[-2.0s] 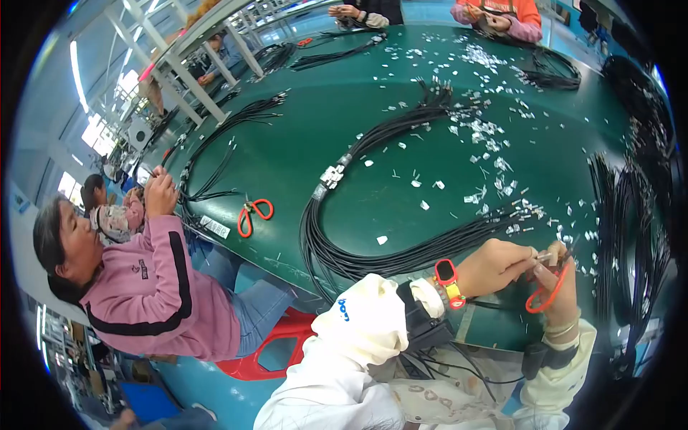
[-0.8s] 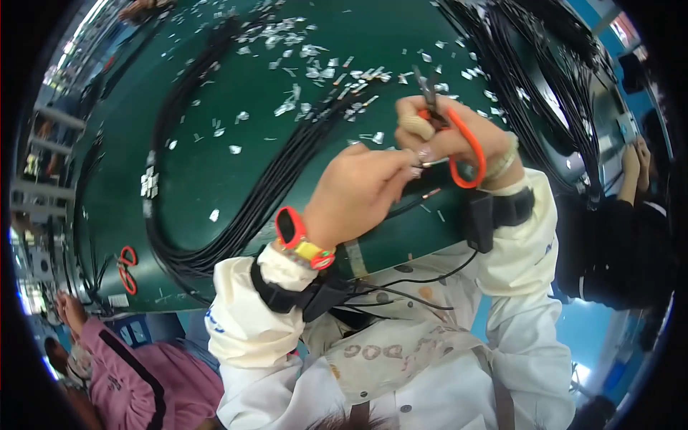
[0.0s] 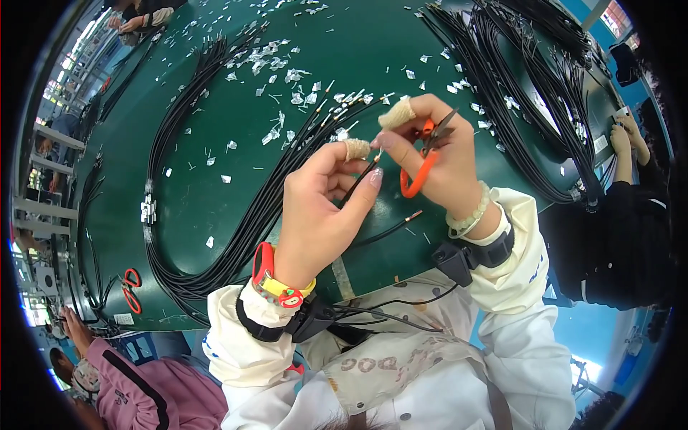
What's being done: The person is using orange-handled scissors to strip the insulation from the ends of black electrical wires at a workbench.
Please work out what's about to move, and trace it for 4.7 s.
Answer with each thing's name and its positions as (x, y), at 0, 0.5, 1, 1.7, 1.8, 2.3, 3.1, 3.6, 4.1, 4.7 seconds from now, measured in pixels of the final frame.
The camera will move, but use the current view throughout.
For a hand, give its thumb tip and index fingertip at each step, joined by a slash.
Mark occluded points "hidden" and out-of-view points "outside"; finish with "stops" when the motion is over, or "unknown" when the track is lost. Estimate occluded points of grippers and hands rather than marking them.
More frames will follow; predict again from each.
orange-handled scissors: (427, 156) (415, 161) (382, 211) (391, 204) (388, 203) (393, 203) (422, 145) (447, 166) (439, 145) (449, 134)
black wire with yellow-green strands: (369, 169) (357, 171) (325, 180) (334, 172) (331, 172) (334, 182) (370, 151) (389, 134) stops
black wire with stripped end: hidden hidden hidden hidden hidden hidden (367, 171) (385, 181) (386, 159) (383, 137)
left hand: (372, 167)/(367, 155) (352, 164)/(352, 164) (312, 169)/(318, 168) (327, 176)/(321, 171) (326, 179)/(317, 172) (329, 185)/(323, 173) (364, 178)/(359, 174) (379, 182)/(376, 178) (379, 161)/(372, 159) (377, 144)/(369, 139)
right hand: (378, 139)/(390, 117) (377, 144)/(390, 132) (354, 207)/(359, 234) (366, 191)/(367, 242) (360, 188)/(362, 238) (372, 173)/(369, 231) (384, 140)/(397, 124) (397, 165)/(423, 150) (392, 141)/(420, 133) (397, 129)/(431, 115)

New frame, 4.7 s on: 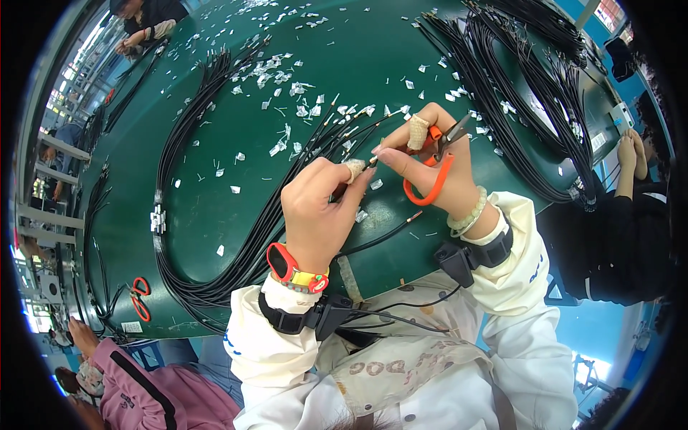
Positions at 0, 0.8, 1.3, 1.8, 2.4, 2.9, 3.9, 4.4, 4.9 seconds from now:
orange-handled scissors: (434, 161) (428, 185) (419, 207) (416, 196) (421, 208) (383, 239) (358, 178) (352, 180) (379, 175)
black wire with stripped end: (368, 166) (358, 172) (349, 204) (350, 222) (344, 210) (339, 214) (291, 180) (298, 184) (323, 187)
left hand: (363, 172)/(355, 167) (361, 178)/(355, 176) (343, 204)/(351, 212) (354, 224)/(357, 223) (338, 209)/(357, 224) (330, 218)/(352, 225) (288, 187)/(306, 187) (300, 190)/(315, 188) (322, 191)/(324, 188)
right hand: (382, 157)/(416, 142) (380, 165)/(417, 161) (364, 202)/(401, 188) (358, 195)/(398, 176) (365, 198)/(407, 186) (343, 277)/(375, 212) (327, 195)/(347, 149) (334, 184)/(342, 132) (356, 172)/(367, 152)

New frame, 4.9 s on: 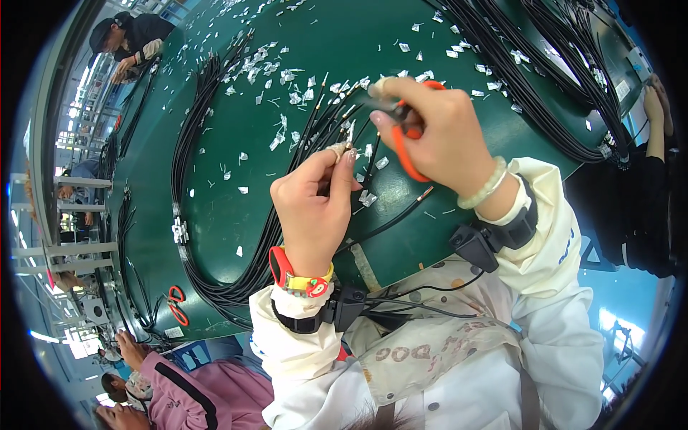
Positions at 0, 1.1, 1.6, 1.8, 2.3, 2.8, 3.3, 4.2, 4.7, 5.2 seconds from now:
orange-handled scissors: (404, 127) (442, 113) (420, 93) (415, 104) (425, 119) (417, 141) (456, 104) (449, 166) stops
black wire with stripped end: (347, 149) (408, 111) (349, 118) (367, 126) (369, 136) (370, 133) (371, 140) (386, 171) (391, 185) (392, 187)
left hand: (346, 154)/(349, 151) (410, 114)/(405, 109) (352, 129)/(355, 125) (365, 132)/(366, 129) (374, 144)/(370, 136) (367, 140)/(365, 127) (370, 148)/(367, 145) (389, 185)/(382, 181) (402, 204)/(397, 200) (404, 203)/(394, 195)
right hand: (379, 128)/(386, 105) (415, 95)/(427, 90) (382, 90)/(405, 79) (372, 110)/(397, 91) (381, 127)/(407, 104) (381, 138)/(409, 118) (441, 124)/(407, 119) (438, 202)/(427, 190) (436, 203)/(442, 211) (431, 185)/(457, 217)

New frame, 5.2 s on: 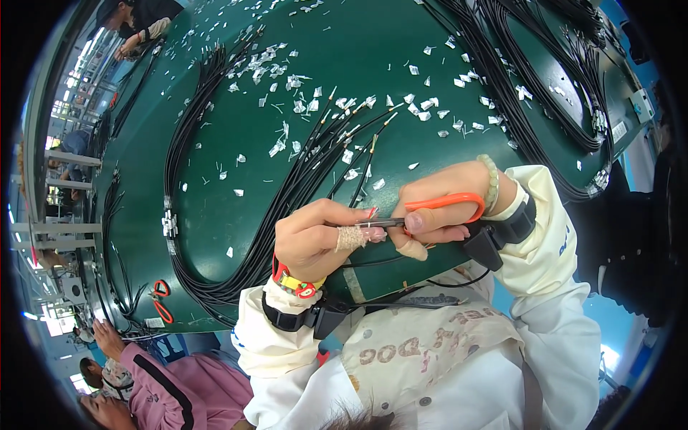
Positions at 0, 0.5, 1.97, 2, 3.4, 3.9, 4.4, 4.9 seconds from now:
orange-handled scissors: (425, 213) (422, 218) (450, 149) (451, 149) (469, 148) (462, 149) (441, 177) (413, 195)
black wire with yellow-green strands: (369, 160) (369, 160) (407, 248) (408, 250) (409, 199) stops
black wire with stripped end: (365, 223) (367, 220) (412, 241) (411, 236) (412, 248) stops
black wire with foil-wrapped end: hidden hidden (393, 172) (393, 171) (382, 170) (383, 173) (363, 171) (364, 181)
left hand: (376, 236)/(367, 230) (378, 234)/(367, 229) (403, 194)/(399, 181) (406, 201)/(404, 188) (378, 173)/(377, 168) (368, 164)/(389, 193) (345, 165)/(366, 189) (346, 175)/(361, 201)
right hand: (403, 228)/(428, 255) (403, 230)/(410, 256) (399, 151)/(429, 130) (398, 154)/(428, 131) (405, 148)/(440, 130) (400, 154)/(435, 130) (393, 215)/(395, 140) (388, 233)/(387, 165)

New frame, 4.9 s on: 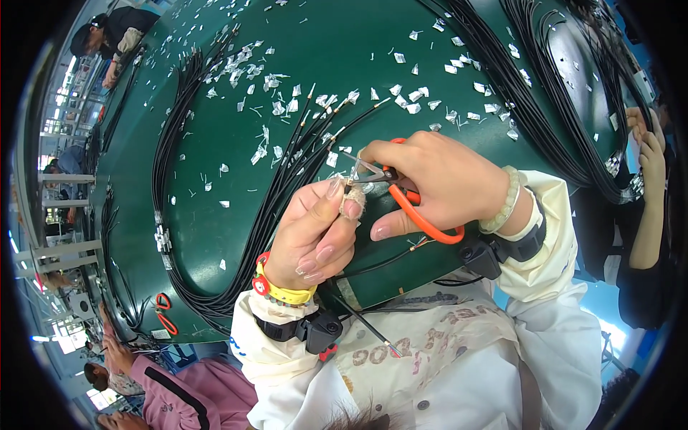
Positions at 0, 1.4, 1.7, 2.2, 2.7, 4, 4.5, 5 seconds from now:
orange-handled scissors: (404, 193) (436, 141) (447, 140) (402, 186) (402, 182) (436, 150) (429, 140) (441, 153)
black wire with foil-wrapped end: (348, 186) (362, 164) (362, 162) (349, 173) hidden (405, 170) (401, 161) (417, 156)
left hand: (329, 180)/(346, 208) (365, 170)/(355, 160) (368, 172)/(361, 166) (351, 179)/(364, 181) unknown
right hand: (379, 236)/(375, 163) (378, 150)/(421, 125) (385, 153)/(423, 124) (373, 230)/(393, 162) (376, 221)/(398, 160) (411, 150)/(421, 136) (404, 180)/(423, 165) (440, 148)/(444, 155)

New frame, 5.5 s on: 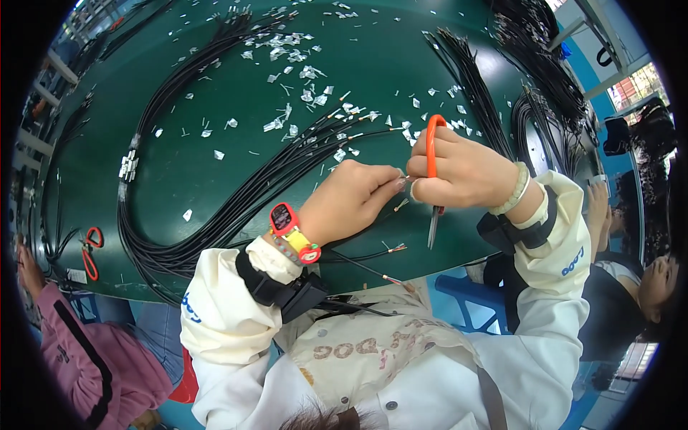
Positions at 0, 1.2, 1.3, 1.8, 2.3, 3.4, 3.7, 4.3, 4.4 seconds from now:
orange-handled scissors: (433, 177) (464, 172) (462, 173) (468, 123) (417, 157) (429, 176) hidden hidden hidden
black wire with foil-wrapped end: (405, 178) (401, 186) (401, 188) (407, 187) (373, 170) (404, 163) hidden hidden hidden
left hand: (402, 185)/(390, 191) (401, 192)/(405, 210) (402, 192)/(404, 212) (407, 196)/(405, 198) (371, 172)/(381, 187) (399, 181)/(400, 180) (418, 150)/(420, 146) (404, 98)/(393, 110) (396, 96)/(388, 110)
right hand: (421, 189)/(429, 186) (457, 188)/(480, 153) (454, 190)/(479, 155) (429, 155)/(447, 138) (380, 163)/(403, 147) (421, 168)/(426, 153) (424, 145)/(427, 128) unknown

